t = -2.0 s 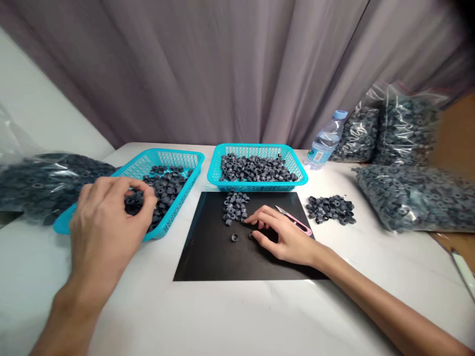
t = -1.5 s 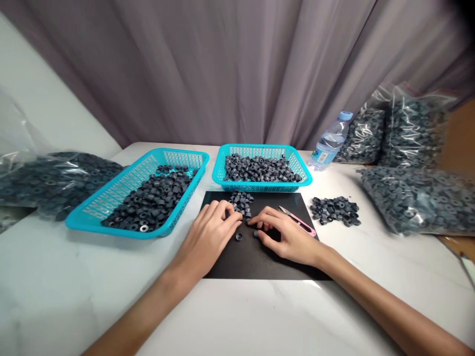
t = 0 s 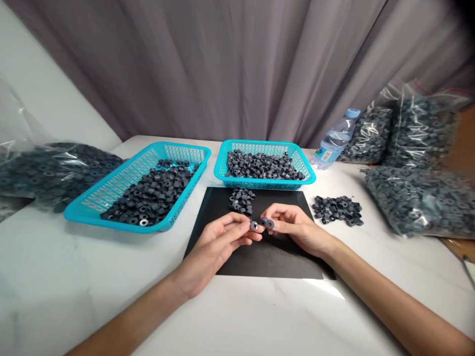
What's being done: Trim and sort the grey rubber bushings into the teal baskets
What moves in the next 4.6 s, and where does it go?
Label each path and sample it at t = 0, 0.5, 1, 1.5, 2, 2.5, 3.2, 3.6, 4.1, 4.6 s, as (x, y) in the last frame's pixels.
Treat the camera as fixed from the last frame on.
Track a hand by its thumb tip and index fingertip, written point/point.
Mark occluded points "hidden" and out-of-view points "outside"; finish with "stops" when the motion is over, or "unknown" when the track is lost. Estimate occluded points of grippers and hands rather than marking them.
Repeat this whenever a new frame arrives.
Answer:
grey rubber bushing: (269, 224) (271, 221) (270, 227) (255, 234) hidden hidden hidden hidden hidden hidden
grey rubber bushing: hidden hidden hidden hidden (229, 221) (227, 221) (235, 220) (245, 224) (246, 224) (254, 231)
left hand: (251, 222)/(253, 228) (254, 222)/(256, 229) (255, 223)/(254, 230) (261, 239)/(255, 226) (162, 183)/(160, 175) (226, 226)/(232, 217) (238, 222)/(242, 220) (245, 228)/(251, 224) (247, 228)/(253, 223) (254, 239)/(263, 236)
right hand: (269, 226)/(266, 224) (270, 225)/(266, 224) (270, 227)/(266, 227) (256, 237)/(258, 236) (258, 228)/(247, 224) (257, 226)/(252, 225) (257, 221)/(252, 218) (257, 228)/(251, 221) (260, 223)/(256, 215) (261, 220)/(259, 215)

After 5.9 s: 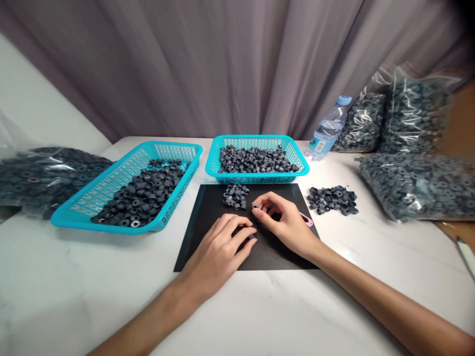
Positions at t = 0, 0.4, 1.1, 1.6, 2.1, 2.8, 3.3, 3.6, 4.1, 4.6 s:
grey rubber bushing: (252, 235) (247, 218) hidden hidden hidden hidden hidden hidden hidden hidden
grey rubber bushing: hidden hidden (138, 201) (196, 214) (245, 225) (246, 220) stops
left hand: (252, 241)/(258, 234) (243, 232)/(251, 216) (147, 188)/(147, 173) (244, 232)/(247, 224) (240, 233)/(252, 225) (241, 227)/(246, 224) (238, 227)/(243, 221) (237, 227)/(240, 219) stops
right hand: (253, 210)/(254, 210) (248, 224)/(246, 219) (255, 236)/(240, 217) (246, 226)/(246, 226) (249, 220)/(245, 220) (251, 216)/(247, 213) (254, 214)/(248, 212) (253, 217)/(247, 212) (252, 219)/(246, 213) (250, 223)/(244, 218)

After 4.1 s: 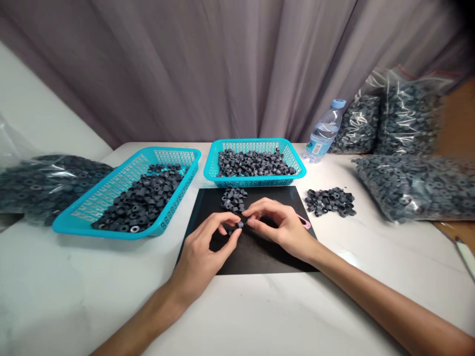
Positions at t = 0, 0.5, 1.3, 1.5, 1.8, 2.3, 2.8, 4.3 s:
grey rubber bushing: (240, 224) (242, 225) (242, 226) (243, 226) (244, 226) (245, 228) (247, 235) (242, 223)
left hand: (235, 233)/(238, 224) (237, 232)/(239, 222) (238, 233)/(239, 224) (239, 234)/(240, 224) (239, 234)/(240, 224) (239, 234)/(241, 226) (242, 238)/(246, 235) (238, 232)/(238, 223)
right hand: (250, 223)/(244, 217) (247, 227)/(242, 222) (250, 220)/(249, 220) (251, 220)/(250, 220) (251, 221)/(250, 222) (249, 223)/(249, 224) (249, 227)/(249, 231) (247, 231)/(246, 222)

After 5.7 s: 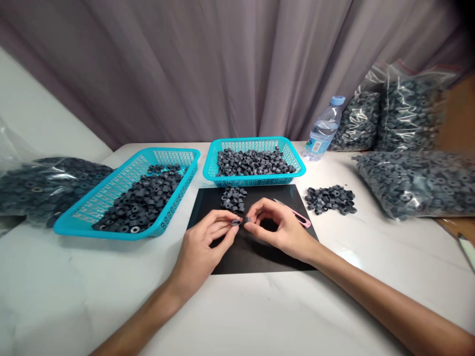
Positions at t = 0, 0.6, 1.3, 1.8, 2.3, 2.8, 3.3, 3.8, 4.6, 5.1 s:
left hand: (240, 228)/(236, 222) (242, 231)/(239, 221) (239, 227)/(243, 223) (231, 216)/(240, 215) (219, 216)/(221, 210) (160, 194)/(162, 184) (222, 211)/(228, 210) (227, 212)/(232, 210) (231, 212)/(238, 211) (234, 215)/(239, 209)
right hand: (247, 227)/(249, 223) (246, 228)/(242, 220) (248, 224)/(242, 223) (247, 220)/(246, 229) (245, 221)/(248, 229) (247, 223)/(236, 212) (250, 224)/(244, 226) (250, 228)/(239, 221) (253, 216)/(243, 210) (255, 211)/(251, 208)

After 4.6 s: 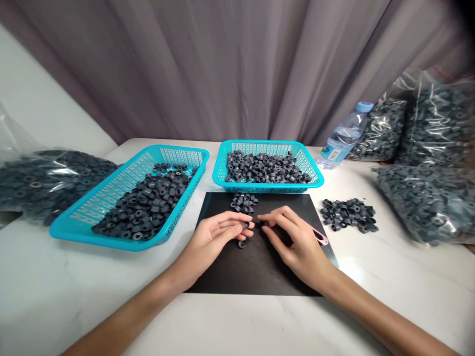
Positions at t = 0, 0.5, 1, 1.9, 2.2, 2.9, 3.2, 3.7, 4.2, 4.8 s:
grey rubber bushing: (245, 225) (247, 225) (253, 233) (327, 233) (352, 233) stops
grey rubber bushing: hidden hidden hidden hidden hidden (262, 224) (265, 224) (258, 225) (258, 226) (247, 219)
left hand: (245, 223)/(252, 221) (249, 227)/(253, 220) (253, 235)/(257, 233) (350, 208)/(356, 212) (365, 201)/(367, 201) (259, 232)/(261, 223) (261, 233)/(263, 225) (259, 232)/(261, 221) (254, 227)/(259, 221) (243, 218)/(246, 219)

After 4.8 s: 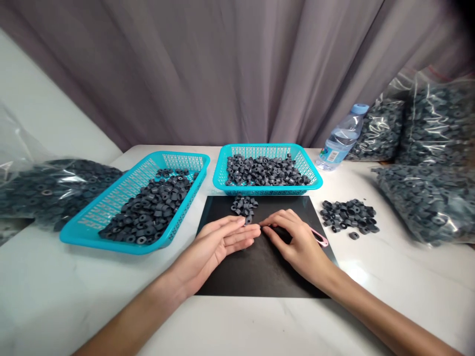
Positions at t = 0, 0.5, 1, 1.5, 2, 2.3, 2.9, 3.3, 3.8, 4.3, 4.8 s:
grey rubber bushing: hidden hidden hidden hidden (259, 232) (258, 227) (255, 224) (250, 222) (251, 223) (250, 221) hidden
grey rubber bushing: hidden hidden hidden hidden hidden (266, 221) (266, 224) (265, 223) (265, 222) (260, 228) (258, 227)
left hand: (243, 221)/(246, 222) (241, 222)/(250, 226) (239, 216)/(241, 220) (164, 177)/(170, 170) (264, 235)/(259, 231) (261, 231)/(255, 224) (260, 232)/(256, 221) (255, 223)/(252, 218) (253, 221)/(261, 215) (251, 221)/(258, 216) (263, 236)/(264, 220)
right hand: (265, 229)/(260, 232) (271, 221)/(266, 220) (268, 222)/(265, 223) (266, 224)/(263, 225) (266, 230)/(263, 229) (271, 221)/(267, 223) (271, 224)/(262, 221) (271, 222)/(264, 223) (270, 226)/(260, 217) (267, 228)/(260, 227) (267, 230)/(257, 225)

